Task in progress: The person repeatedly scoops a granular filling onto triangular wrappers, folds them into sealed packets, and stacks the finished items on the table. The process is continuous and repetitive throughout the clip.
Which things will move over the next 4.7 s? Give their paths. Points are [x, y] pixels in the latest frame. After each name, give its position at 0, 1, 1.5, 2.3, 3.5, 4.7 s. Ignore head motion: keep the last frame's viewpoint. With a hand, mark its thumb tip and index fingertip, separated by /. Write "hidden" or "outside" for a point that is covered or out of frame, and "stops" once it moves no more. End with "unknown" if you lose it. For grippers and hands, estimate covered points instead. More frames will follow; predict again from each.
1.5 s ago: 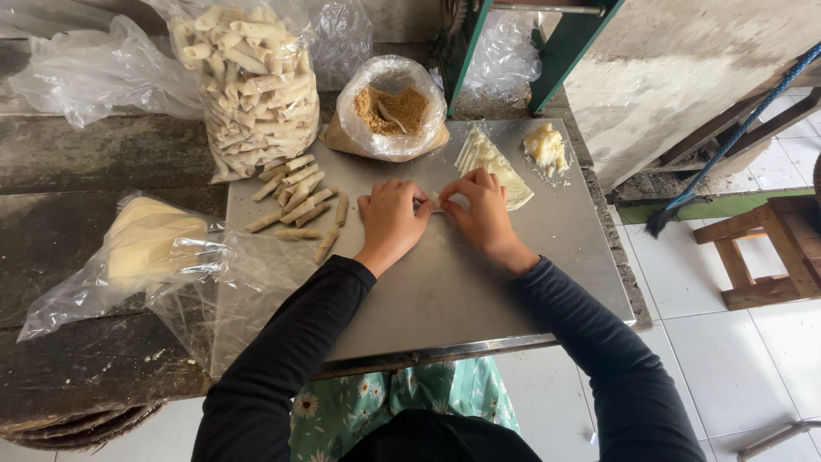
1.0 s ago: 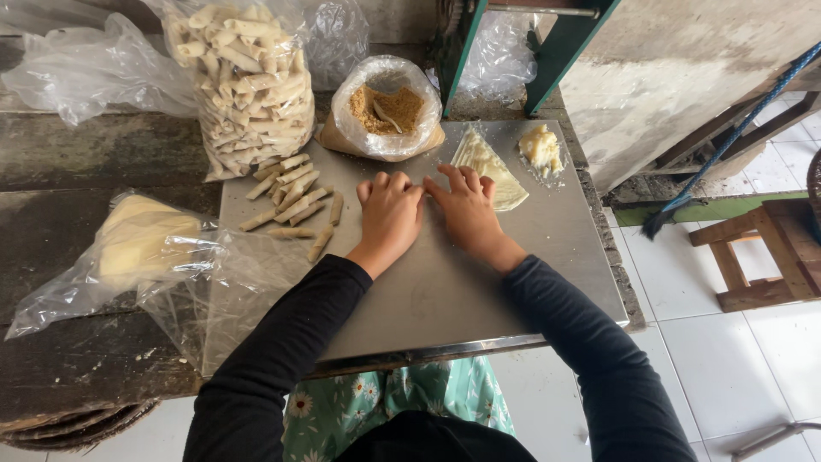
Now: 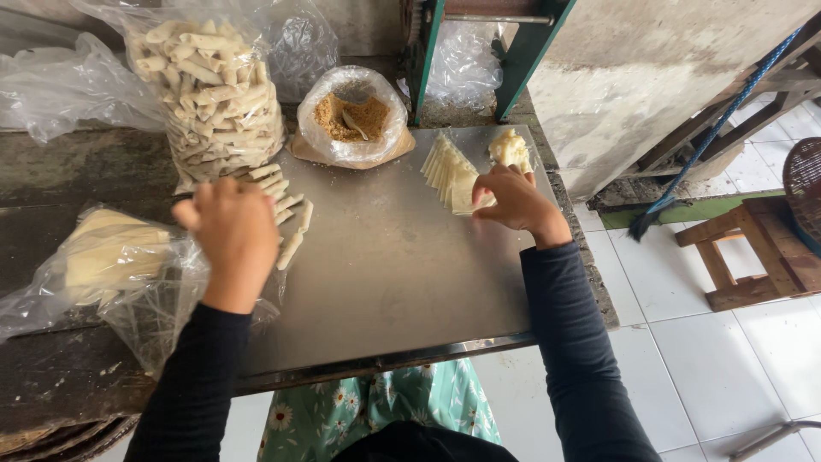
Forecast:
small pale plastic spoon: [354, 123] [354, 123] [354, 123] [344, 121] [375, 102] [427, 239]
pale triangular pastry wrapper: [467, 191] [500, 144] [398, 195] [410, 224] stops
left hand: [271, 200]/[260, 204] [469, 207]/[474, 198] [388, 182]/[393, 191] [388, 221]/[382, 213] stops
right hand: [479, 212]/[480, 203] [529, 129]/[523, 126] [418, 201]/[410, 199] [357, 141]/[347, 126] [403, 81]/[394, 90] [442, 274]/[435, 257]

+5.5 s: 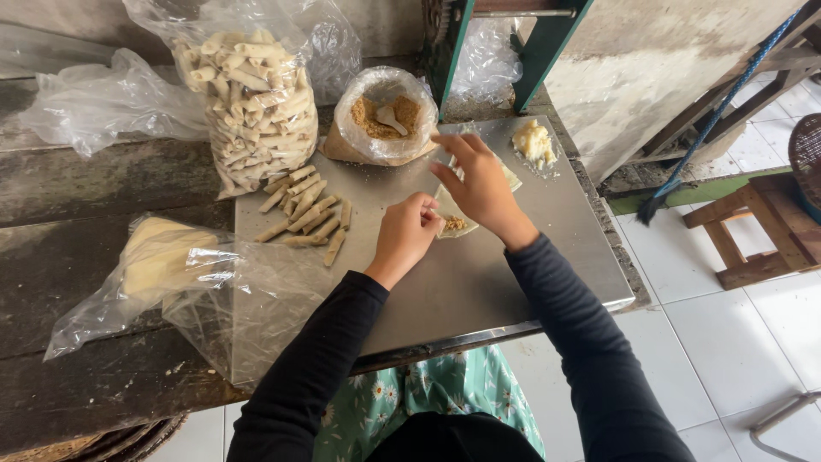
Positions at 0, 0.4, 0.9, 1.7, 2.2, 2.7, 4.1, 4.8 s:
left hand: [441, 220]/[435, 208] [443, 217]/[439, 215] [441, 219]/[438, 220] [443, 225]/[438, 225] [446, 218]/[436, 217] [440, 214]/[430, 216] [444, 213]/[435, 215] [441, 209]/[437, 209]
right hand: [436, 168]/[436, 137] [472, 227]/[481, 221] [455, 226]/[452, 213] [454, 230]/[448, 220] [445, 217]/[454, 211] [447, 213]/[456, 210] [451, 212]/[454, 207] [453, 216]/[452, 209]

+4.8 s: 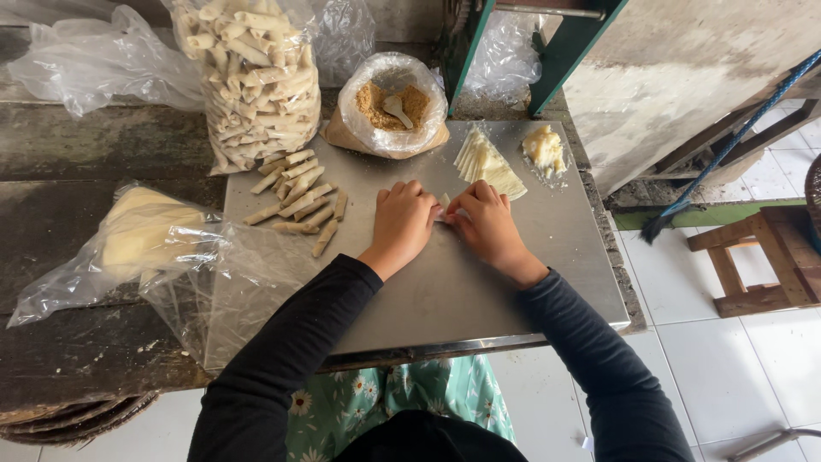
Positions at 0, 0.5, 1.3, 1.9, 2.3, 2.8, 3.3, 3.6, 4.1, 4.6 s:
pale triangular pastry wrapper: [443, 210] [444, 210] [445, 206] [445, 190] [443, 184] [364, 190] [274, 198] stops
pale triangular pastry wrapper: hidden hidden hidden hidden hidden hidden [496, 176] [496, 176] [493, 181] [537, 146]
left hand: [439, 210]/[435, 210] [434, 203]/[429, 202] [435, 213]/[439, 203] [435, 196]/[439, 181] [437, 187]/[434, 183] [277, 187]/[266, 201] [465, 200]/[469, 195] [478, 189]/[479, 175] [475, 191]/[477, 184] [467, 193]/[475, 184]
right hand: [451, 219]/[451, 211] [469, 219]/[448, 209] [475, 221]/[445, 201] [505, 196]/[478, 160] [491, 189]/[490, 173] [496, 192]/[482, 188] [508, 190]/[495, 180] [487, 197]/[496, 177] [483, 201]/[493, 185] [530, 149]/[532, 145]

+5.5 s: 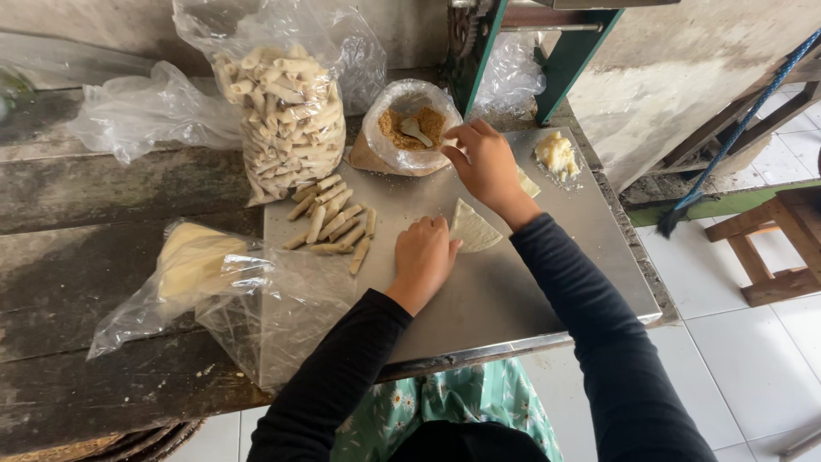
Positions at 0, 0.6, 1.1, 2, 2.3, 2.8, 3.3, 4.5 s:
small pale plastic spoon: [414, 130] [407, 112] [401, 112] [474, 167] [487, 220] [471, 244] [497, 243] [413, 129]
left hand: [461, 244]/[442, 235] [454, 243]/[442, 235] [444, 233]/[446, 229] [447, 232]/[444, 223] [446, 232]/[442, 223] [445, 230]/[443, 223] [447, 224]/[443, 222] [460, 234]/[454, 233]
right hand: [446, 150]/[447, 139] [417, 98]/[416, 96] [412, 103]/[409, 100] [518, 148]/[509, 151] [522, 207]/[515, 207] [500, 275]/[488, 264] [518, 269]/[514, 259] [487, 239]/[493, 234]

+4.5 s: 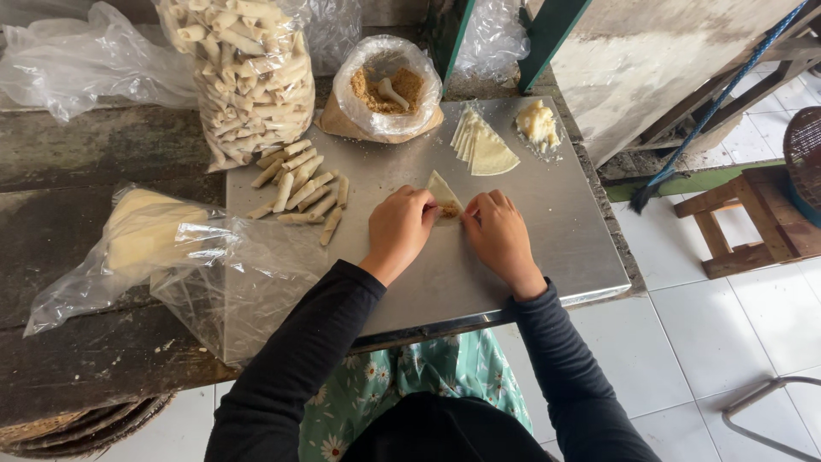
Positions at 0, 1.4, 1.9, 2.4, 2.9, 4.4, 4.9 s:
left hand: [438, 209]/[431, 208] [433, 208]/[429, 210] [439, 211]/[429, 209] [425, 212]/[422, 211] [432, 204]/[425, 204] [442, 205]/[432, 202] [436, 190]/[434, 185]
right hand: [465, 214]/[472, 210] [441, 218]/[443, 209] [438, 204]/[446, 201] [444, 212]/[446, 204] [444, 204]/[448, 203] [453, 208]/[454, 195] [454, 193]/[452, 185]

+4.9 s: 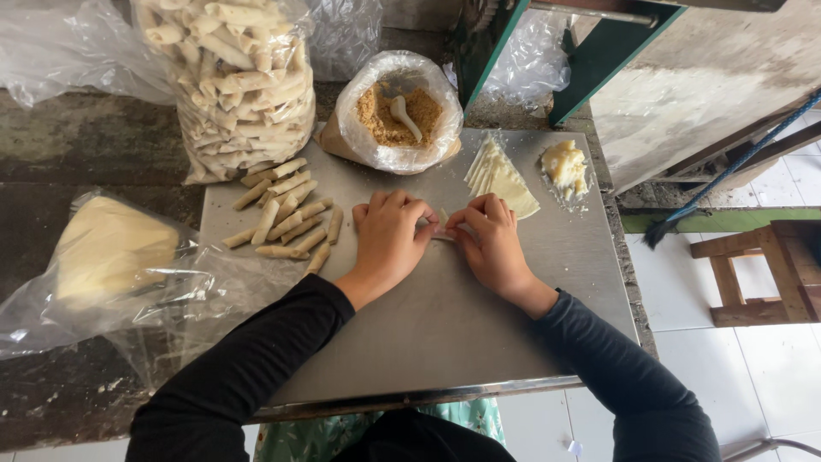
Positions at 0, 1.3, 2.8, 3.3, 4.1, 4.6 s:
small pale plastic spoon: [404, 115] [404, 115] [368, 102] [374, 116] [443, 206] [424, 248]
pale triangular pastry wrapper: [441, 228] [434, 195] hidden hidden hidden hidden
pale triangular pastry wrapper: [516, 190] [489, 198] [423, 224] [415, 232] stops
left hand: [434, 229]/[432, 222] [433, 207]/[428, 195] [407, 236]/[395, 225] [395, 234]/[392, 228] stops
right hand: [453, 233]/[451, 225] [483, 220]/[486, 203] [382, 130]/[377, 127] [387, 108]/[388, 106] [483, 198]/[472, 197] [451, 279]/[441, 261]

